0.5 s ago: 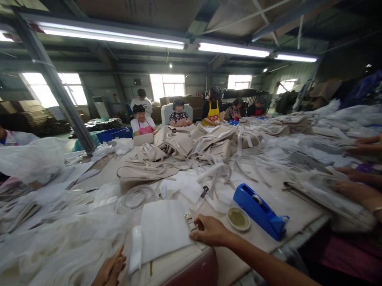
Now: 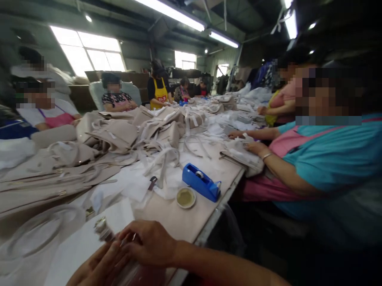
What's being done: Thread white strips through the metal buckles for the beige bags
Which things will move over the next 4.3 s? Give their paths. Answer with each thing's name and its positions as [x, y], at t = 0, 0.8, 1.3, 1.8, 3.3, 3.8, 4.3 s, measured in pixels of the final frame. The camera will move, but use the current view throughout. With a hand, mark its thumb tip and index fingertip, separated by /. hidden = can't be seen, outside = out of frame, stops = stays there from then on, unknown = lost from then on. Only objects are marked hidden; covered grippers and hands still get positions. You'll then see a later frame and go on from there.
beige handbag with white foam cover: [95, 254] [100, 253] [99, 273] [92, 281] [85, 247] [97, 223] hidden
small white wrapping sheet: [136, 188] [138, 188] [131, 187] [135, 227] [112, 215] [121, 207] hidden
right hand: [129, 251]/[124, 236] [142, 186]/[145, 179] [143, 184]/[142, 180] [136, 227]/[128, 218] [124, 219]/[125, 215] [128, 204]/[127, 201] [132, 196]/[129, 193]

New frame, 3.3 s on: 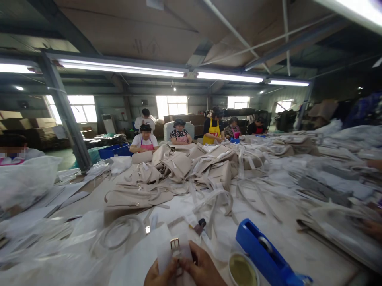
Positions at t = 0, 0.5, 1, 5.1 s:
beige handbag with white foam cover: [140, 269] [155, 247] hidden hidden
small white wrapping sheet: [170, 248] [178, 244] hidden hidden
right hand: [180, 261]/[180, 256] [186, 244]/[184, 240] [191, 238]/[186, 231] outside

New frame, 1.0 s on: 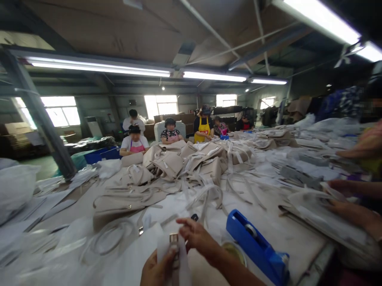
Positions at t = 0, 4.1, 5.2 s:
right hand: [180, 233]/[176, 227] [276, 281]/outside [186, 243]/[182, 237]

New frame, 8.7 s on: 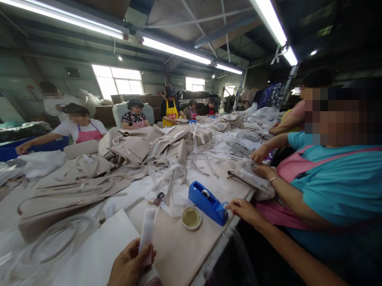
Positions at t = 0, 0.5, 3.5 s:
beige handbag with white foam cover: [103, 258] [106, 273] [82, 278]
small white wrapping sheet: [147, 234] [150, 232] [134, 243]
left hand: [153, 241]/[151, 242] [153, 242]/[151, 243] [138, 252]/[143, 251]
right hand: [229, 205]/[231, 211] [212, 223]/[213, 228] [163, 230]/[161, 211]

